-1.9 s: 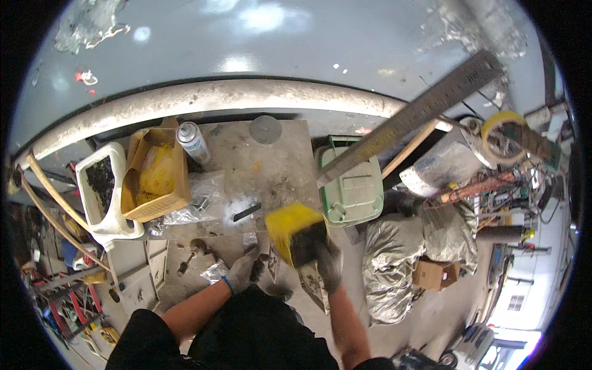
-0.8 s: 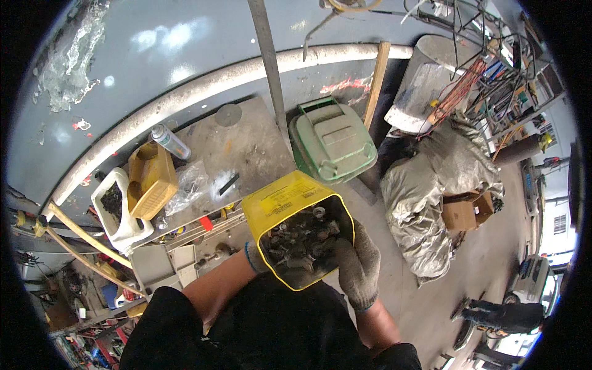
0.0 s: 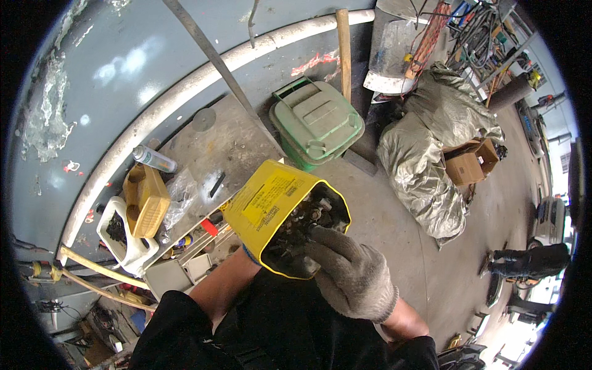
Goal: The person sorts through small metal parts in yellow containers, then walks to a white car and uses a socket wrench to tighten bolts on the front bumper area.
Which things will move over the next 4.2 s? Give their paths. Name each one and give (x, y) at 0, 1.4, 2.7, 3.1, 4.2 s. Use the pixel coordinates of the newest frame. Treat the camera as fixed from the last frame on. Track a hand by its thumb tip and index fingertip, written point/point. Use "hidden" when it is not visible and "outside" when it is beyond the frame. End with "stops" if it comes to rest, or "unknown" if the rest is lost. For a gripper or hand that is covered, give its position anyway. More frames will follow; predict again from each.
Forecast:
right hand: (327, 271)/(315, 248) (297, 264)/(290, 229) (290, 291)/(275, 264) (318, 294)/(303, 270) (304, 275)/(295, 243)

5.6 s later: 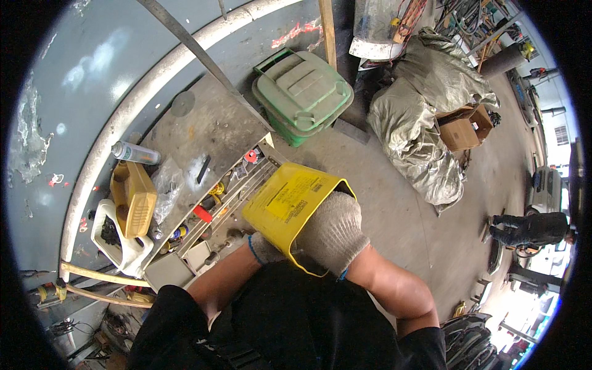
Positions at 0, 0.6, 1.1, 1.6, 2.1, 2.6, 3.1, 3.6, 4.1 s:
yellow square plastic tub of bolts: hidden (273, 204) (266, 195) (244, 151) (209, 147) (209, 147) (209, 147) (209, 147) hidden
small black block-shaped part: hidden hidden hidden hidden (214, 172) (267, 193) (406, 285) (471, 295) (492, 280)
small metal bolt: hidden (299, 209) hidden hidden hidden hidden (418, 278) (477, 294) hidden
right hand: (291, 221)/(286, 199) (311, 228)/(313, 212) (306, 172)/(307, 160) (262, 133)/(265, 126) (237, 128)/(240, 121) (298, 184)/(300, 176) (421, 289)/(429, 277) (471, 301)/(477, 298) (495, 282)/(499, 283)

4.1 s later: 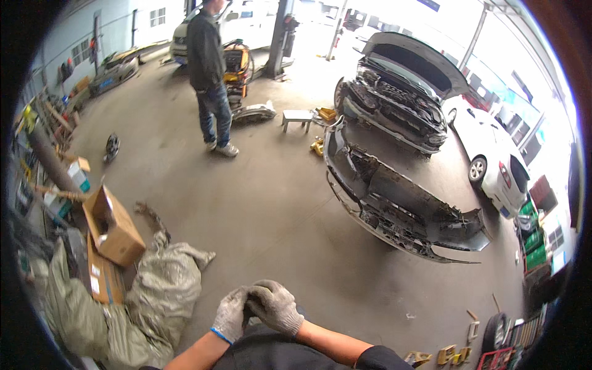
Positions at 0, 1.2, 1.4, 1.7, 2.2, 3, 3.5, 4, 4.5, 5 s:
socket wrench with extension: hidden (302, 116) (302, 116) (302, 116) (302, 116) (302, 116) (302, 116) (302, 116) (306, 111) (318, 106)
small black block-shaped part: (249, 307) (283, 97) hidden hidden hidden hidden hidden hidden hidden hidden
left hand: (246, 291)/(254, 292) (284, 92)/(283, 98) (288, 85)/(287, 90) (279, 84)/(278, 88) (256, 105)/(253, 108) (309, 64)/(308, 66) (317, 77)/(316, 79) (322, 99)/(320, 101) (326, 109)/(324, 112) (325, 106)/(323, 106)
right hand: (250, 302)/(251, 289) (284, 92)/(286, 91) (289, 86)/(290, 87) (297, 76)/(297, 77) (308, 70)/(308, 72) (309, 62)/(311, 63) (318, 82)/(318, 84) (307, 116)/(306, 118) (303, 108)/(302, 110) (313, 102)/(312, 103)

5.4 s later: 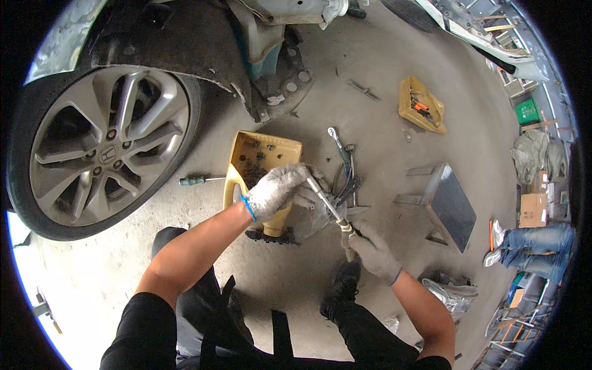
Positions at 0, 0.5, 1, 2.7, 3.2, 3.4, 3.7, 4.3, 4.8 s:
socket wrench with extension: (329, 205) (343, 212) (355, 221) (219, 158) (196, 247) (203, 241) (208, 236) (200, 280) (197, 284)
small black block-shaped part: hidden hidden hidden hidden (140, 340) (132, 330) (131, 317) (139, 327) (146, 319)
small metal bolt: (307, 176) hidden hidden (191, 141) (162, 257) (167, 251) (170, 245) (154, 304) (146, 313)
left hand: (305, 172)/(317, 177) (323, 185)/(336, 181) (317, 196)/(317, 190) (118, 211)/(122, 189) (131, 338)/(125, 320) (126, 330)/(124, 310) (129, 329)/(123, 305) (130, 331)/(124, 307) (147, 322)/(138, 299)
right hand: (349, 238)/(346, 234) (353, 240)/(348, 236) (360, 242)/(356, 237) (234, 189)/(228, 184) (223, 256)/(217, 252) (229, 255)/(223, 250) (236, 250)/(231, 246) (234, 280)/(225, 269) (235, 281)/(226, 267)

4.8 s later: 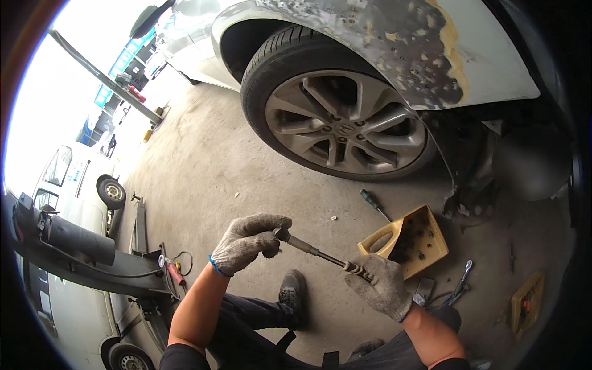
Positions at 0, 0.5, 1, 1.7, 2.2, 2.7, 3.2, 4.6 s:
socket wrench with extension: (325, 255) (332, 245) (330, 241) (333, 238) (336, 240) (333, 237) (333, 237) (339, 239)
small black block-shaped part: (276, 234) (287, 228) (290, 227) (292, 226) (293, 226) (291, 223) (292, 224) (297, 225)
left hand: (277, 237)/(284, 221) (289, 232)/(296, 214) (289, 234)/(295, 217) (293, 232)/(296, 213) (294, 233)/(297, 214) (289, 227)/(295, 212) (293, 227)/(297, 213) (295, 233)/(305, 226)
right hand: (348, 277)/(351, 266) (363, 266)/(364, 252) (364, 255)/(361, 248) (372, 251)/(369, 245) (377, 248)/(371, 249) (382, 252)/(371, 253) (385, 248)/(371, 251) (389, 248)/(375, 263)

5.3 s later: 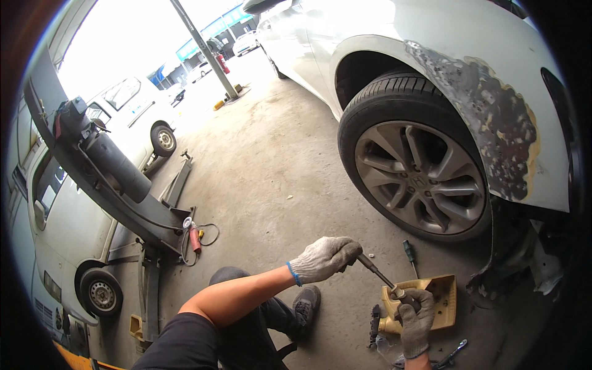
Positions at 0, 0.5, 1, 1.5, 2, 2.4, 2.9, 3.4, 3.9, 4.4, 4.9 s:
right hand: (403, 305)/(408, 296) (407, 302)/(405, 296) (399, 305)/(406, 298) (403, 304)/(401, 297) (411, 300)/(410, 291) (414, 301)/(414, 293) (411, 303)/(414, 291) (408, 304)/(407, 292) (410, 303)/(410, 291) (416, 300)/(417, 290) (407, 303)/(411, 293)

